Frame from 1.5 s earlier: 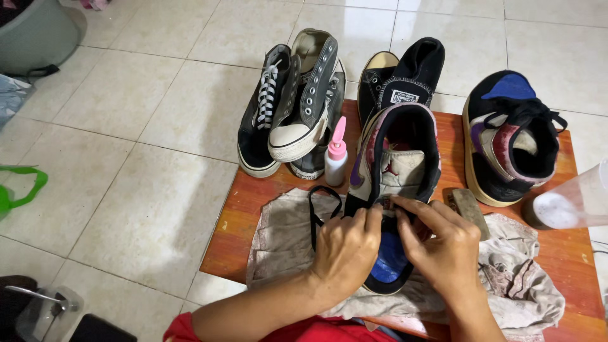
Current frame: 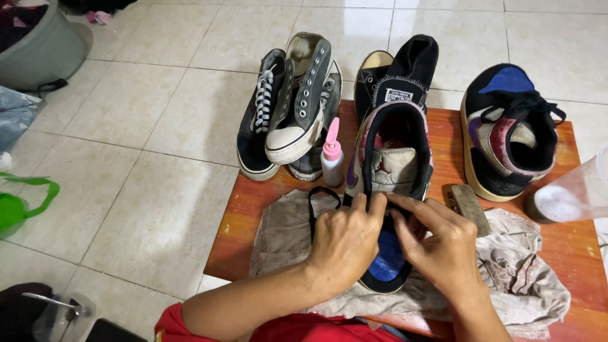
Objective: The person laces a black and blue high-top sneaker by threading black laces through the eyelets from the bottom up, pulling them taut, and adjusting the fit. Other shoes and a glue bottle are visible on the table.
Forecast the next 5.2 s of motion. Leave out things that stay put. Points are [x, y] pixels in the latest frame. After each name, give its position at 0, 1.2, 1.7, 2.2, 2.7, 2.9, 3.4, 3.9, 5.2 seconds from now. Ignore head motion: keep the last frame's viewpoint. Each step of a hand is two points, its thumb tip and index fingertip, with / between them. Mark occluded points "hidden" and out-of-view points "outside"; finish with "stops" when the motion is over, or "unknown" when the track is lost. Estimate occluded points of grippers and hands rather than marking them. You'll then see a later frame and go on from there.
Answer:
left hand: [363, 227]/[374, 207] [365, 214]/[371, 210] [377, 220]/[374, 216] [352, 215]/[358, 222] [376, 199]/[371, 199] [377, 205]/[372, 200] [381, 205]/[378, 200] [356, 219]/[361, 196] [369, 204]/[371, 199]
right hand: [397, 212]/[390, 198] [403, 217]/[396, 218] [402, 222]/[394, 214] [397, 217]/[391, 215] [398, 215]/[394, 217] [400, 208]/[392, 198] [394, 204]/[394, 200] [400, 209]/[392, 200] [403, 208]/[396, 197]

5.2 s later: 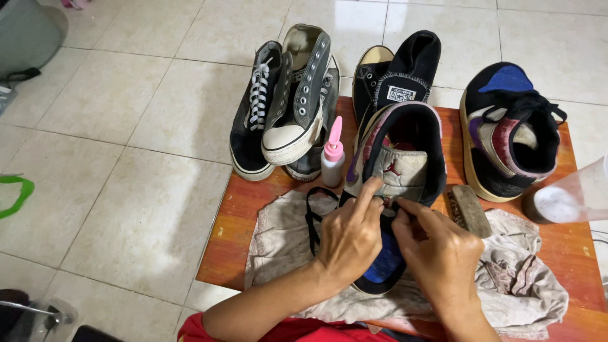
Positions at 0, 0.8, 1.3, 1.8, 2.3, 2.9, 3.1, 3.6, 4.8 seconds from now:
black shoelace: [389, 210] [417, 214] [414, 224] [418, 223] [416, 222] [418, 221] [430, 213] [408, 223] [420, 212]
left hand: [373, 207]/[375, 202] [402, 221]/[396, 193] [409, 211]/[425, 191] [402, 212]/[426, 200] [407, 205]/[418, 208] [417, 211]/[423, 207] [421, 219]/[423, 192] [383, 210]/[408, 192] [364, 204]/[395, 190]
right hand: [408, 211]/[402, 200] [519, 230]/[516, 228] [430, 217]/[438, 213] [417, 215]/[429, 213] [417, 225]/[432, 211] [427, 219]/[434, 212] [481, 202]/[507, 208] [423, 233]/[435, 220] [606, 252]/[594, 250]

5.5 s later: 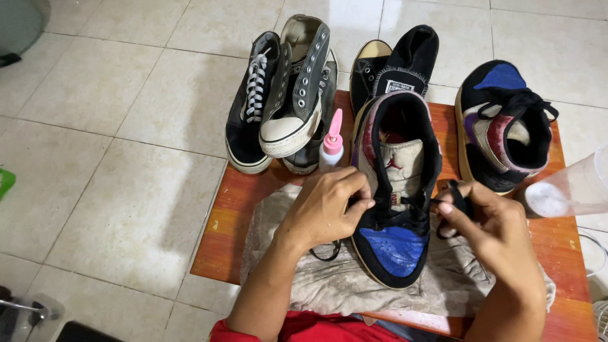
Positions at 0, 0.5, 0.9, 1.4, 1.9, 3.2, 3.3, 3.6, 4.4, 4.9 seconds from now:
black shoelace: [404, 209] [403, 209] [406, 211] [407, 209] [404, 212] [396, 215] [396, 215] [396, 215] [433, 208] [419, 218]
left hand: [370, 202]/[362, 200] [365, 196]/[374, 183] [363, 188]/[366, 181] [387, 203]/[377, 189] [381, 192]/[372, 191] [389, 188]/[396, 185] [392, 187]/[395, 182] [394, 187]/[389, 187] [391, 190]/[405, 165] [389, 188]/[406, 185]
right hand: [440, 206]/[444, 208] [466, 204]/[469, 210] [463, 196]/[449, 197] [451, 202]/[433, 208] [460, 203]/[461, 210] [410, 194]/[426, 159] [406, 182]/[432, 136] [438, 172]/[443, 174] [553, 226]/[528, 218] [440, 200]/[455, 200]

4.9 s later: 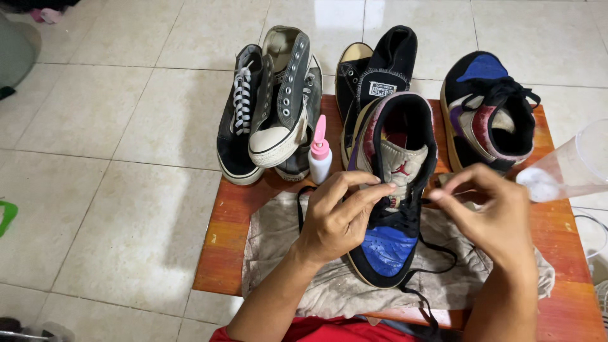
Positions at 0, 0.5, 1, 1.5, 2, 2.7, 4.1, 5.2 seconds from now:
black shoelace: [409, 215] [422, 213] [426, 249] [411, 239] [419, 243] [389, 202] [381, 202] [357, 200]
left hand: [375, 189]/[391, 184] [389, 201]/[403, 199] [410, 250]/[409, 245] [414, 243]/[404, 236] [388, 261]/[371, 259] [399, 211]/[364, 190] [373, 193]/[374, 183] [312, 188]/[316, 182]
right hand: [429, 195]/[444, 194] [430, 243]/[448, 227] [546, 295]/[530, 294] [457, 241]/[449, 244] [534, 248]/[569, 238] [407, 194]/[407, 190] [395, 191]/[401, 212] [419, 197]/[405, 186]

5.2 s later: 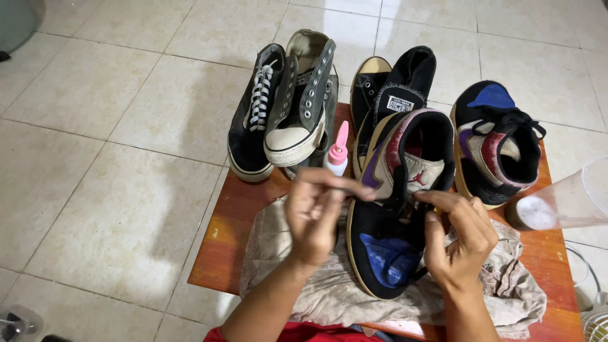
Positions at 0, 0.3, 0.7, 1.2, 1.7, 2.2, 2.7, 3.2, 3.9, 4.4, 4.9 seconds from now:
black shoelace: [385, 207] [396, 219] [380, 222] [394, 219] [378, 214] [394, 218] [389, 216] [392, 221] [395, 225] [397, 226] [403, 233]
left hand: [337, 191]/[341, 186] [394, 213]/[386, 193] [332, 231]/[334, 239] [401, 208]/[378, 205] [360, 210]/[357, 212] [400, 212]/[385, 190] [373, 203]/[387, 203] [391, 221]/[382, 217] [383, 233]/[379, 227] [401, 284]/[405, 264] [376, 335]/[392, 322]
right hand: [434, 212]/[420, 200] [450, 208]/[430, 197] [459, 210]/[442, 196] [460, 211]/[443, 197] [454, 212]/[436, 197] [461, 213]/[447, 200] [461, 216]/[446, 198] [461, 215]/[443, 199] [446, 211]/[440, 204] [420, 225]/[417, 227] [439, 225]/[434, 226]

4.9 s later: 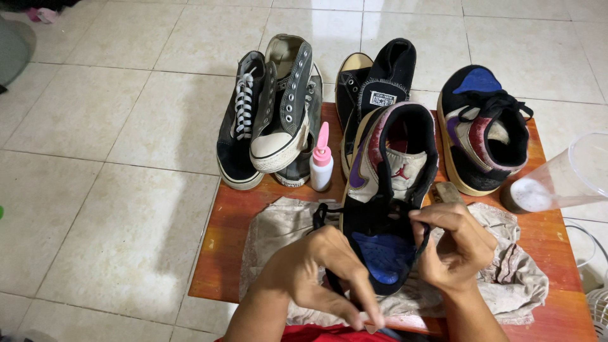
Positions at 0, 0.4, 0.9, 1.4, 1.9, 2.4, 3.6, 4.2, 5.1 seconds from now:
black shoelace: [385, 228] [400, 257] [399, 241] [394, 229] [403, 193] [397, 242] [387, 228] [394, 214] [400, 214]
left hand: [360, 333]/[376, 319] [381, 312]/[398, 289] [379, 251]/[382, 232] [318, 246]/[343, 237] [362, 218]/[385, 206] [392, 246]/[403, 236] [367, 232]/[371, 231] [382, 212]/[390, 208] [394, 201]/[404, 197]
right hand: [422, 217]/[418, 217] [438, 229]/[439, 229] [445, 252]/[463, 247] [443, 251]/[480, 243] [442, 278]/[444, 237] [417, 269]/[403, 232] [436, 191]/[442, 211] [407, 216]/[414, 179] [409, 200]/[434, 184]

